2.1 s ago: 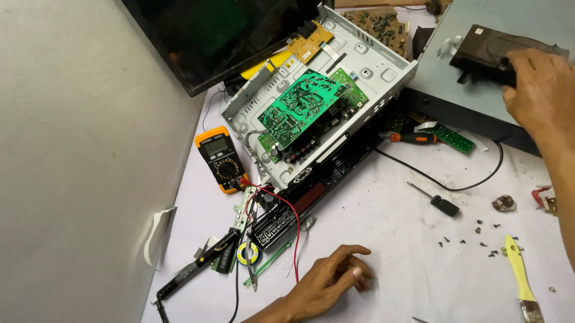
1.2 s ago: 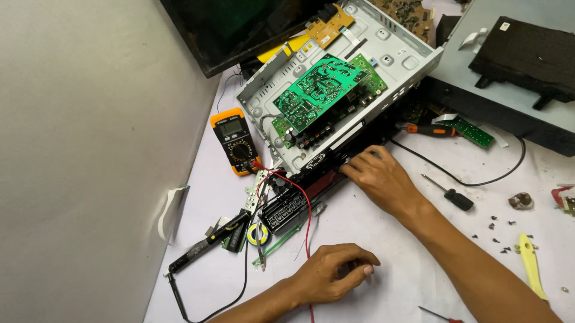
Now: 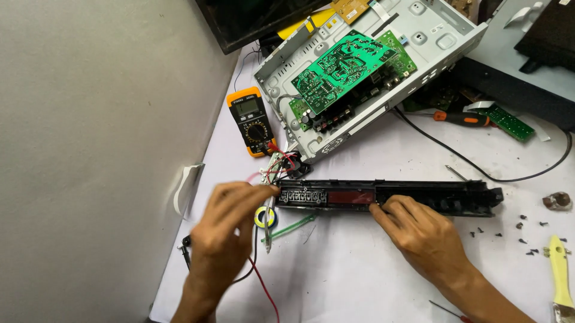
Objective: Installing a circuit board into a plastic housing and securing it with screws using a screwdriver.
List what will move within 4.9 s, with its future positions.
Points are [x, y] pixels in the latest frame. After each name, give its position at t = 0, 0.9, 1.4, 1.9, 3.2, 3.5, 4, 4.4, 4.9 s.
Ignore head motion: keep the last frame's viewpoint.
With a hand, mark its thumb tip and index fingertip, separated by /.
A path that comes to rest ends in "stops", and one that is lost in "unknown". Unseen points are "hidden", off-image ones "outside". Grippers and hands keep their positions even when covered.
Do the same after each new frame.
long black plastic front panel housing: [386, 197] [388, 266] [391, 265] [393, 267] [395, 247] [393, 246] [416, 247] stops
narrow green display circuit board with ribbon cable: [270, 175] [270, 175] [270, 175] [274, 186] hidden [412, 146] [492, 196] [467, 238] [462, 232]
red multimeter test lead: [247, 193] [230, 210] [229, 184] [249, 208] stops
black and yellow desoldering pump: [228, 211] [236, 199] [219, 219] stops
left hand: [253, 198]/[272, 191] [245, 198]/[246, 181] [228, 187]/[239, 167] [253, 218]/[250, 194] unknown
right hand: [396, 204]/[373, 206] [392, 304]/[387, 275] [384, 322]/[388, 276] [388, 321]/[389, 279] [418, 269]/[397, 255] [410, 268]/[395, 251] [426, 276]/[423, 256] [485, 274]/[464, 244] [478, 266]/[457, 255]

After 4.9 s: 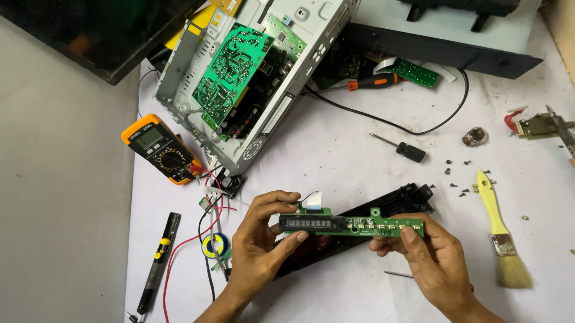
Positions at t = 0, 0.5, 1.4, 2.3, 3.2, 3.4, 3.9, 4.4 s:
long black plastic front panel housing: [350, 235] [350, 235] [343, 233] [332, 238] stops
narrow green display circuit board with ribbon cable: [350, 224] [349, 220] [362, 198] [392, 184] [261, 222] [265, 222] [278, 246] [288, 251]
left hand: [302, 234]/[294, 212] [299, 227]/[285, 197] [284, 248]/[282, 238] [226, 251]/[223, 237] [282, 255]/[286, 233] [262, 256]/[255, 231] [255, 268]/[254, 245] [264, 272]/[265, 253]
right hand: [406, 232]/[389, 225] [409, 233]/[388, 220] [416, 223]/[402, 205] [425, 230]/[415, 206] [352, 273]/[340, 244] [358, 263]/[345, 240] [365, 260]/[353, 244] [335, 255]/[327, 238]

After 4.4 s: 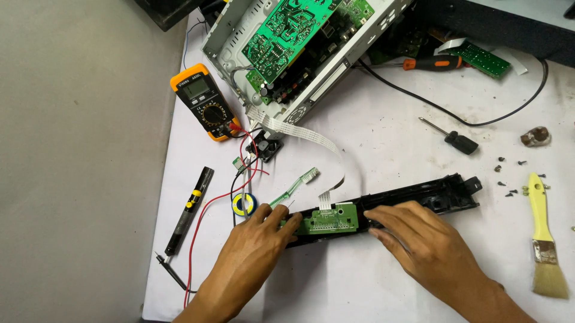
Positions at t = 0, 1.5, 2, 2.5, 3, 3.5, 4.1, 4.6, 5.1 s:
long black plastic front panel housing: [370, 213] [368, 212] [373, 213] [389, 203] [388, 197] [386, 197] [385, 201] [385, 199] [384, 193]
narrow green display circuit board with ribbon cable: [319, 221] [321, 224] [319, 227] [339, 217] [335, 209] [336, 210] [335, 214] [334, 209] [336, 205]
left hand: [292, 236]/[295, 219] [267, 233]/[272, 215] [265, 239]/[267, 223] [281, 226]/[281, 210] [280, 220]/[279, 210] [280, 212]/[275, 208] [275, 212]/[272, 219] [276, 211]/[277, 212] [280, 215]/[288, 206]
right hand: [372, 229]/[367, 210] [348, 200]/[345, 201] [357, 199]/[350, 197] [388, 194]/[374, 190] [389, 187]/[372, 186] [383, 194]/[379, 204] [379, 201]/[379, 205] [378, 185]/[379, 194] [375, 201]/[376, 188]

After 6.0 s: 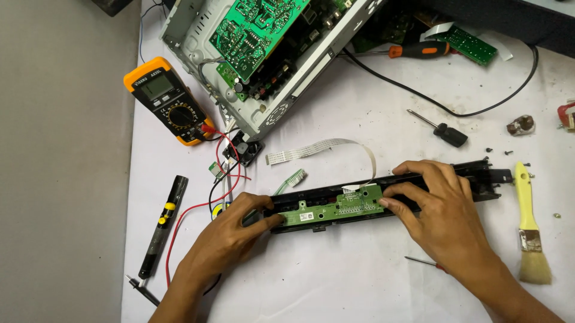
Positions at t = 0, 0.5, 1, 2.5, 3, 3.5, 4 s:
left hand: [266, 221]/[280, 217] [273, 220]/[277, 209] [271, 215]/[292, 208] [264, 217]/[295, 208] [268, 220]/[296, 207] stops
right hand: [384, 204]/[389, 197] [385, 203]/[388, 198] [380, 198]/[391, 196] [380, 195]/[395, 198] [379, 194]/[396, 197] [379, 193]/[396, 192] [380, 190]/[396, 191]

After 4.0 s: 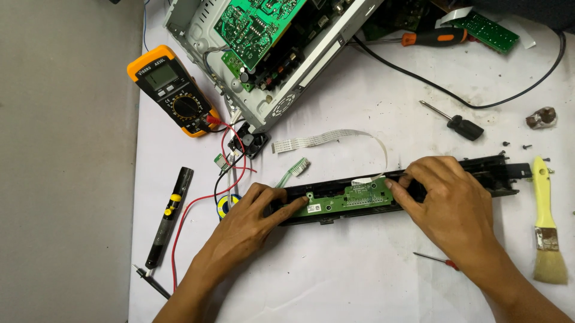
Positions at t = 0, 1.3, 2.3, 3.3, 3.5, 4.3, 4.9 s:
long black plastic front panel housing: [394, 191] [400, 187] [387, 215] stops
narrow green display circuit board with ribbon cable: [339, 202] [344, 198] [338, 216] [336, 216] [338, 218] [336, 214] [335, 214]
right hand: [390, 183]/[407, 186] [403, 201]/[388, 185] [497, 185]/[489, 163] [504, 187]/[499, 174] [420, 244]/[413, 216] [393, 228]/[379, 207] [424, 221]/[377, 210]

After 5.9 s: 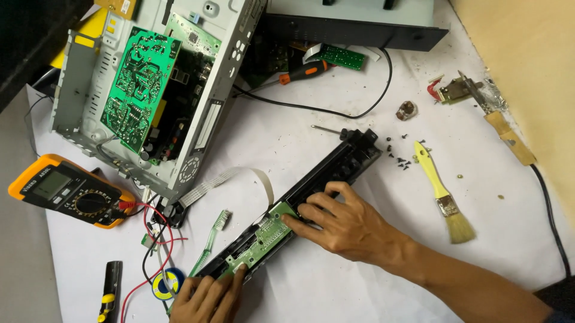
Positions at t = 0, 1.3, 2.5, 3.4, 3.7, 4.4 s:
long black plastic front panel housing: [289, 211] [301, 230] [302, 231] [306, 225] [308, 226] [302, 225]
narrow green display circuit board with ribbon cable: [261, 242] [270, 251] [269, 251] [275, 248] [276, 248] [271, 248]
yellow-handled paintbrush: [442, 193] [442, 193] [445, 212] [453, 207] stops
small metal screw: hidden hidden hidden [413, 156] [421, 151] [431, 145]
left hand: [239, 275]/[244, 264] [237, 271]/[249, 267] [238, 272]/[249, 271] [240, 271]/[255, 268] [241, 270]/[255, 268] [236, 273]/[250, 270]
right hand: [312, 206]/[284, 214] [435, 144]/[432, 134] [438, 208]/[441, 204] [419, 157]/[421, 162] [426, 150]/[425, 152] [437, 146]/[435, 144]

